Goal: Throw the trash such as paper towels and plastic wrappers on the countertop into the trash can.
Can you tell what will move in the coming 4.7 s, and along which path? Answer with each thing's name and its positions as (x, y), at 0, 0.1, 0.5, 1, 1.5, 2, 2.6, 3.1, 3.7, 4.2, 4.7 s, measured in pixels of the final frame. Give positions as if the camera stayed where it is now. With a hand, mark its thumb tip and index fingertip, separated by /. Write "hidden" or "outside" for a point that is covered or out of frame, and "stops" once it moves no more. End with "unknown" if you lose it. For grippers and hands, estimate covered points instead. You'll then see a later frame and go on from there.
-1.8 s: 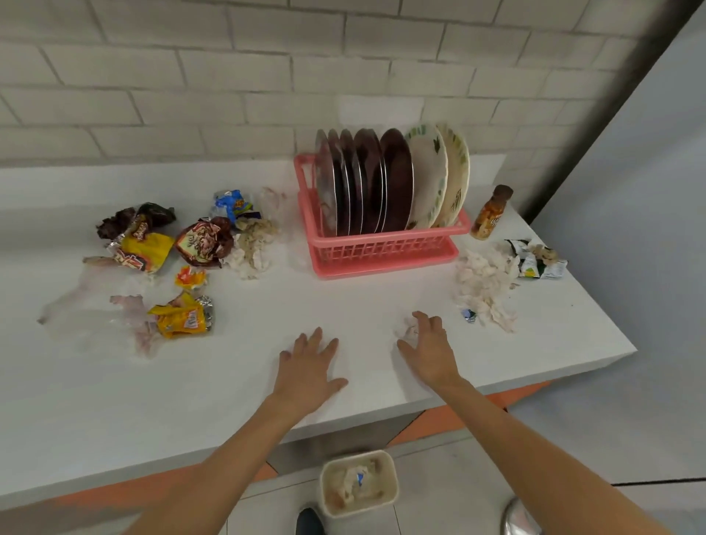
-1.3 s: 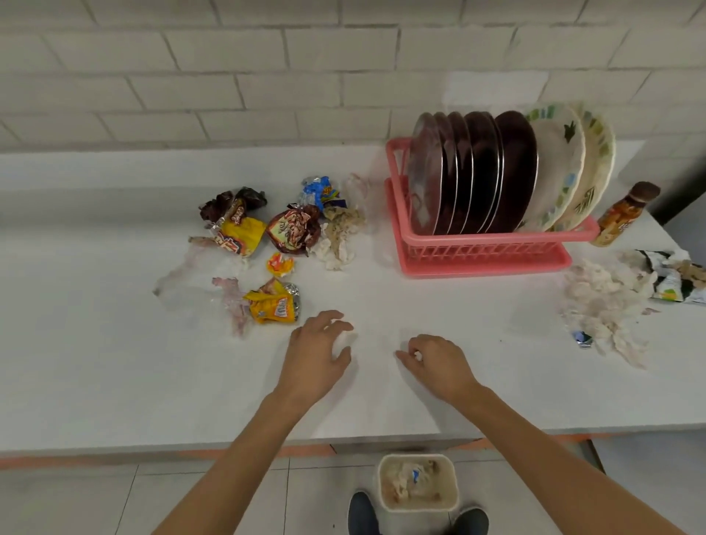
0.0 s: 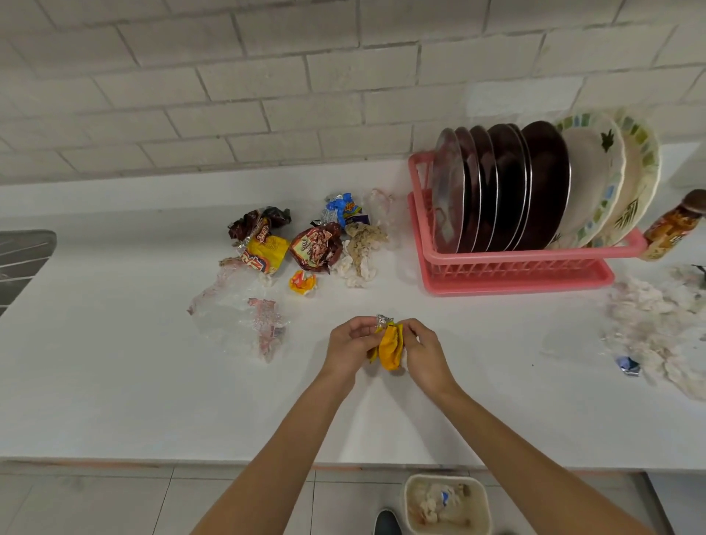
yellow foil snack wrapper: (388, 343) (395, 339) (403, 340) (411, 347) (428, 353) (441, 384) outside outside outside outside (469, 509)
small orange candy wrapper: (302, 282) (302, 282) (302, 282) (305, 281) (326, 303) (348, 348) (460, 531) outside outside outside (436, 496)
left hand: (385, 335)/(382, 323) (392, 333)/(387, 322) (363, 337)/(369, 341) (307, 296)/(308, 273) (327, 317)/(331, 309) (359, 361)/(361, 354) outside outside outside outside (448, 506)/(444, 498)
right hand: (405, 330)/(392, 338) (403, 318)/(386, 329) (394, 324)/(389, 317) (414, 339)/(394, 332) (412, 337)/(411, 347) (420, 355)/(444, 387) (549, 522)/outside outside outside (525, 514)/outside (464, 486)/(461, 491)

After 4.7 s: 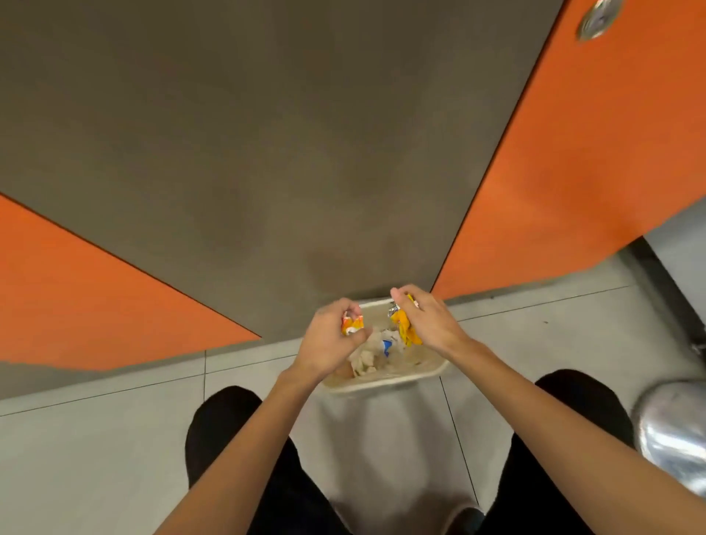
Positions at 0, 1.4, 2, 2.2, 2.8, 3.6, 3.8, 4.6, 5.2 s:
yellow foil snack wrapper: (405, 323) (397, 342) (401, 340) stops
small orange candy wrapper: (352, 323) (368, 364) stops
left hand: (370, 330)/(361, 318) (353, 347)/(361, 338) (342, 344)/(357, 338) (332, 355)/(355, 343) unknown
right hand: (391, 289)/(391, 303) (399, 337)/(388, 335) (383, 329)/(375, 331) (379, 328)/(368, 336) unknown

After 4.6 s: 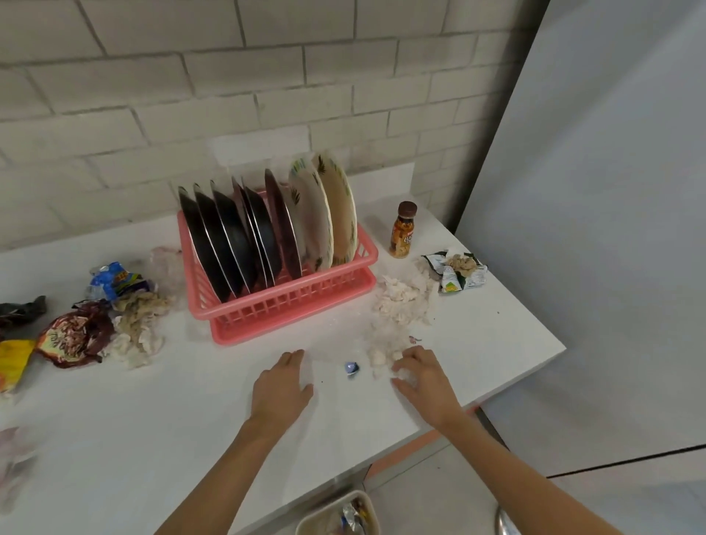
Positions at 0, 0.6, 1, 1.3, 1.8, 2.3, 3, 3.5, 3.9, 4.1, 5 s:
crumpled white paper towel: (399, 353) (445, 355) (444, 382) (418, 359) (372, 344) (374, 376) (392, 372) (393, 376) (405, 398) (403, 431) outside
clear plastic wrapper with red print: (381, 336) (376, 348) (354, 348) (313, 378) (275, 428) (283, 422) (316, 411) (337, 426) (342, 437) (345, 445) outside
small blue foil wrapper: (352, 368) (352, 368) (352, 368) (352, 368) (352, 368) (352, 368) (352, 368) (329, 389) (330, 411) (334, 427) outside
left hand: (309, 381)/(300, 347) (371, 348)/(362, 322) (327, 337)/(338, 326) (299, 346)/(319, 345) (257, 393)/(268, 406) (265, 399)/(266, 395) (308, 375)/(311, 379) (332, 388)/(328, 395) (337, 397)/(333, 420) (337, 405)/(334, 429) outside
right hand: (395, 381)/(393, 370) (442, 349)/(436, 337) (434, 360)/(428, 366) (392, 356)/(412, 372) (379, 332)/(376, 320) (364, 368)/(377, 369) (367, 370)/(384, 386) (377, 372)/(396, 396) (370, 400)/(398, 414) (359, 442)/(379, 436) outside

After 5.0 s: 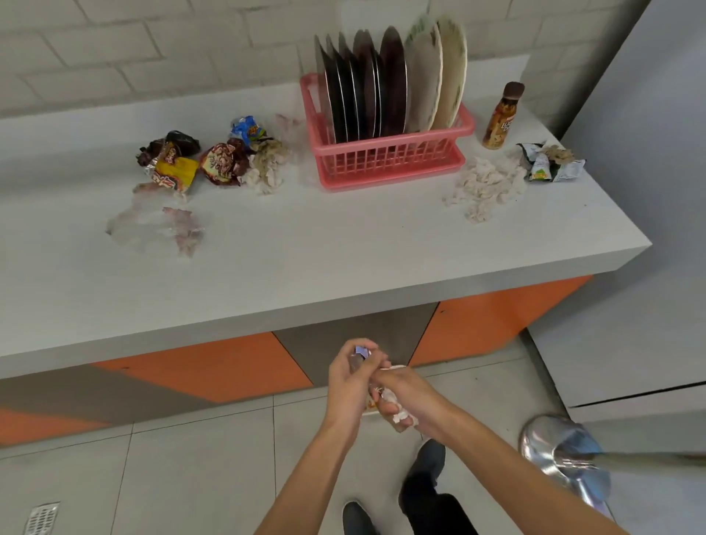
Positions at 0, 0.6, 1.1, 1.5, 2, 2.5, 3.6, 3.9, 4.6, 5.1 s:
crumpled white paper towel: (397, 408) (425, 401) (419, 384) (398, 375) (389, 375) (376, 392) stops
clear plastic wrapper with red print: (372, 388) (350, 408) (376, 402) (370, 388) (373, 381) (376, 395) hidden hidden hidden hidden
small blue foil wrapper: (361, 353) (336, 377) (372, 390) (371, 378) hidden hidden hidden hidden hidden hidden
left hand: (378, 355)/(379, 352) (350, 371)/(353, 382) (375, 390)/(379, 392) (373, 390)/(378, 380) (372, 390)/(374, 375) (364, 394)/(370, 383) (372, 388)/(376, 387) (372, 389)/(375, 389) (394, 388)/(396, 388) (443, 372)/(440, 341)
right hand: (366, 369)/(374, 395) (403, 386)/(421, 407) (407, 387)/(419, 397) (395, 382)/(393, 382) (388, 382)/(383, 377) (383, 385)/(379, 377) (386, 395)/(383, 402) (385, 391)/(388, 400) (411, 392)/(409, 395) (473, 361)/(465, 339)

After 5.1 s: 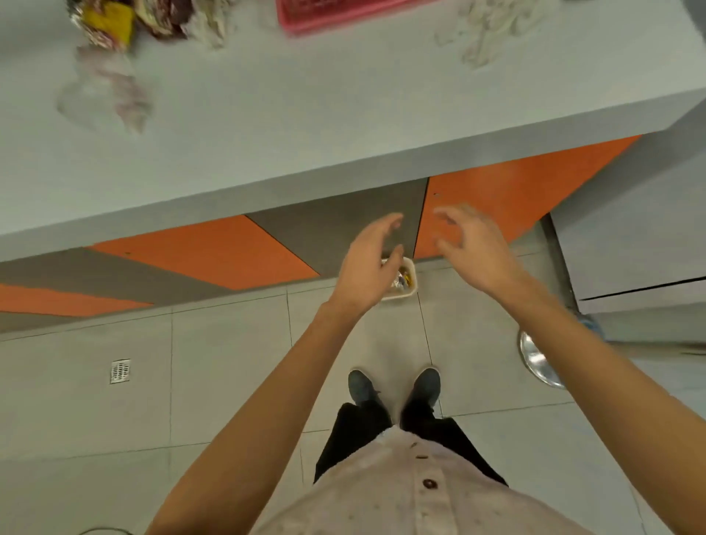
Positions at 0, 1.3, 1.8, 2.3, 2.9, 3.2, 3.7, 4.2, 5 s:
crumpled white tissue wad: (474, 24) (474, 24) (474, 24) (482, 55) (463, 70) (464, 58) (459, 66) (440, 71) (385, 114)
crumpled white tissue piece: (481, 51) (481, 51) (488, 63) (559, 6) (507, 51) (512, 44) (514, 39) (506, 24) (444, 63)
left hand: (399, 246)/(399, 214) (401, 92)/(409, 99) (430, 56)/(441, 57) (487, 54)/(489, 48) (470, 71)/(478, 47) (466, 21)/(461, 14) (466, 46)/(468, 54) (451, 63)/(455, 65) (380, 111)/(393, 106)
right hand: (434, 234)/(431, 211) (487, 93)/(487, 79) (492, 73)/(482, 74) (561, 19)/(561, 6) (521, 51)/(509, 44) (518, 35)/(505, 60) (512, 42)/(507, 40) (501, 12)/(507, 36) (426, 71)/(445, 85)

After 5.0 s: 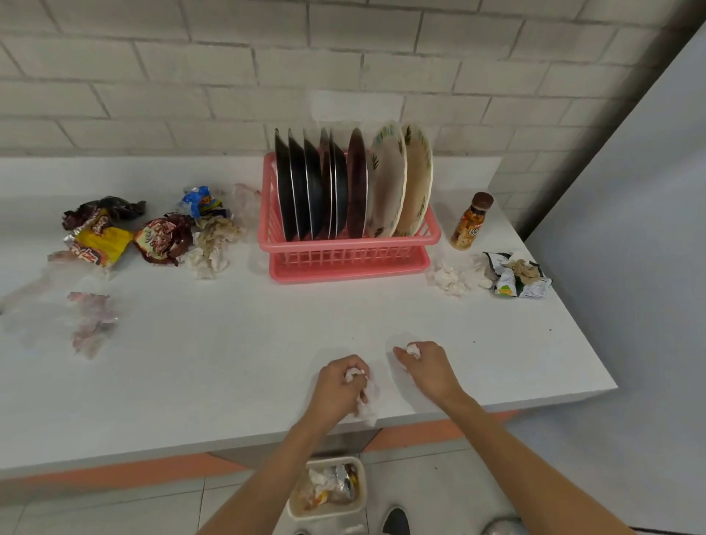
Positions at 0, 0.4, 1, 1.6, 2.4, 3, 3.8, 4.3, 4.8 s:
crumpled white tissue wad: (361, 392) (324, 436) (333, 515) outside (316, 496) (314, 498) (332, 499) stops
crumpled white tissue piece: (413, 351) (375, 404) (347, 534) outside (346, 494) (335, 482) stops
left hand: (355, 383)/(368, 384) (326, 412)/(327, 427) (331, 499)/(344, 507) outside (316, 500)/(318, 495) (317, 503)/(312, 483) (368, 496)/(384, 481) (423, 381)/(406, 344) (437, 359)/(413, 326)
right hand: (396, 349)/(414, 371) (346, 393)/(357, 429) outside outside (338, 505)/(337, 500) (343, 502)/(350, 492) (409, 511)/(398, 501) (480, 374)/(506, 340) (464, 365)/(496, 331)

